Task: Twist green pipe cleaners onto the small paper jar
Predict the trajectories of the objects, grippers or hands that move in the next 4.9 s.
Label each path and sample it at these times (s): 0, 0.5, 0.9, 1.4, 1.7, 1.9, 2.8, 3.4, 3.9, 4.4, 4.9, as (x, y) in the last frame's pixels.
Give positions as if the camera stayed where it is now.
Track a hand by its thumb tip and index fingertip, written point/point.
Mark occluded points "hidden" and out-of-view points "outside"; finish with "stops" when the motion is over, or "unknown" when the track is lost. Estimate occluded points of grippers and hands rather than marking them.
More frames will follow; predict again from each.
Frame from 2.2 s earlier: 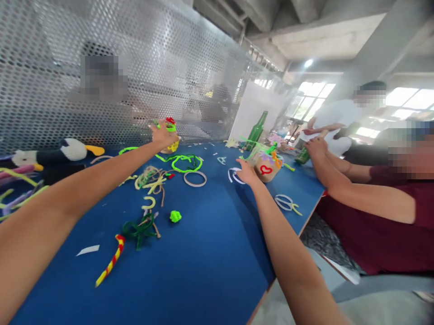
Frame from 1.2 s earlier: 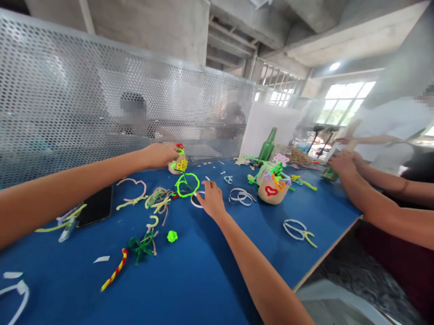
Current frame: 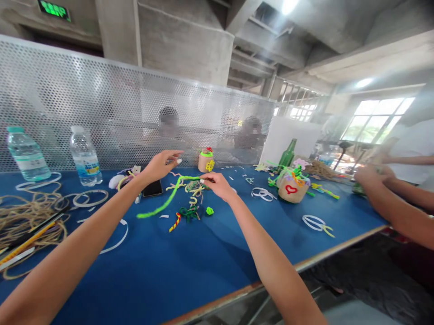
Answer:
bright green pipe cleaner: (171, 197) (190, 181) (170, 193) (185, 202) (183, 206) (183, 207) (202, 216) (204, 217) (205, 217) (192, 214) (190, 211)
dark green pipe cleaner: (190, 178) (197, 180) (197, 178) (212, 166) (209, 165) (208, 166) (203, 164) (204, 162) (205, 163) (207, 166) (209, 167)
left hand: (181, 162)/(184, 156) (191, 180)/(195, 180) (193, 178)/(194, 178) (202, 173)/(199, 172) (202, 172)/(198, 172) (202, 173)/(198, 175) (198, 172)/(195, 167) (201, 172)/(198, 176) (202, 175)/(202, 175) (197, 175)/(198, 178) (197, 175)/(199, 178)
right hand: (201, 181)/(197, 180) (200, 182)/(194, 181) (201, 180)/(197, 181) (197, 173)/(195, 176) (196, 177)/(196, 176) (196, 179)/(198, 178) (197, 177)/(200, 179) (200, 175)/(198, 176) stops

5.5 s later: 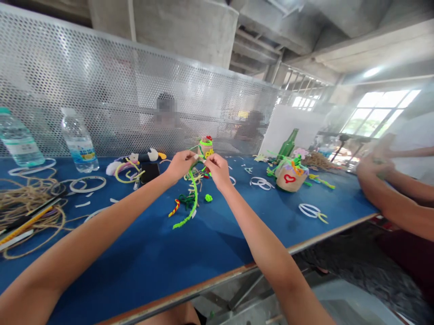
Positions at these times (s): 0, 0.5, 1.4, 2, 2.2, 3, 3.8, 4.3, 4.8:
bright green pipe cleaner: (195, 194) (229, 204) (202, 172) (206, 199) (199, 199) (175, 190) (150, 175) (145, 170) (130, 154)
dark green pipe cleaner: (200, 152) (195, 152) (193, 151) (202, 137) (191, 155) (194, 160) (193, 151) (200, 150) (239, 161)
left hand: (198, 156)/(197, 161) (201, 160)/(200, 166) (197, 162)/(197, 166) (197, 161)/(196, 169) (194, 163)/(192, 168) (183, 157)/(181, 161) (151, 143)/(150, 146) (134, 135)/(133, 134) (135, 132)/(128, 121)
right hand: (205, 161)/(207, 164) (212, 162)/(213, 163) (208, 165)/(211, 168) (203, 167)/(199, 163) (203, 165)/(198, 170) (208, 162)/(208, 169) (232, 160)/(233, 166) (254, 162)/(252, 166) (252, 161)/(251, 166)

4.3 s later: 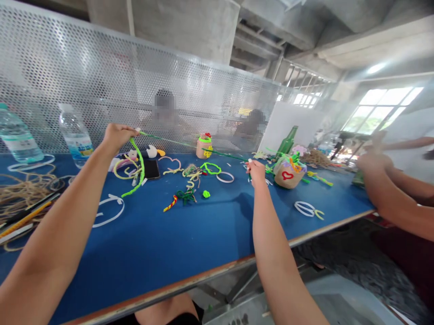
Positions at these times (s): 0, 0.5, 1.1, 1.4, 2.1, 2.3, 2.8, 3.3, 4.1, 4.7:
bright green pipe cleaner: (142, 167) (127, 151) (163, 162) (168, 155) (183, 134) (186, 135) (197, 134) (206, 170) (213, 143) (212, 144)
dark green pipe cleaner: (197, 147) (236, 158) (239, 158) (234, 168) (235, 175) stops
left hand: (131, 132)/(130, 132) (131, 129)/(125, 118) (180, 145)/(179, 139) unknown
right hand: (251, 159)/(249, 164) (249, 159)/(248, 163) (246, 162)/(243, 165) (243, 169)/(246, 166) (205, 159)/(214, 138) (204, 161)/(195, 152) (203, 148)/(196, 155) (201, 152)/(201, 153) (215, 141)/(214, 152) (214, 149)/(214, 156)

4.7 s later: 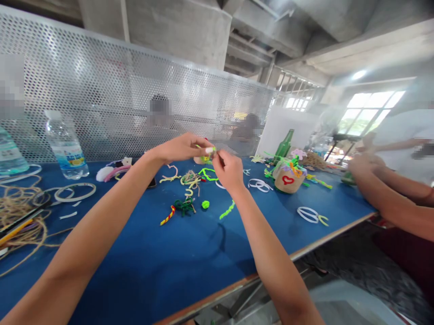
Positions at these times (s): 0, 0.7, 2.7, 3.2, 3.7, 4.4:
bright green pipe cleaner: (213, 152) (203, 155) (140, 131) (142, 121) (177, 161) (203, 158)
left hand: (212, 156)/(217, 155) (199, 145)/(200, 143) (85, 87)/(89, 85) (96, 65)/(104, 75) (185, 106)/(179, 117) (191, 103)/(183, 117)
right hand: (215, 156)/(215, 164) (205, 163)/(208, 170) (252, 145)/(250, 145) unknown

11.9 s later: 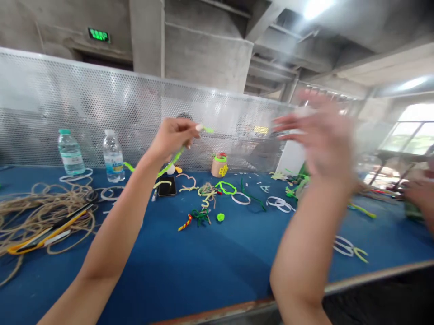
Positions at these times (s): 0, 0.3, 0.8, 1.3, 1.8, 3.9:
bright green pipe cleaner: (170, 163) (148, 170) (163, 155) (207, 150) (231, 150) (246, 173)
left hand: (199, 128)/(197, 134) (210, 144)/(211, 139) (205, 149)/(207, 153) (200, 151)/(203, 154) (196, 155)/(196, 159) unknown
right hand: (280, 118)/(268, 110) (207, 145)/(208, 145) (229, 146)/(228, 150) (241, 144)/(243, 148) (266, 146)/(267, 148) (292, 150)/(290, 150)

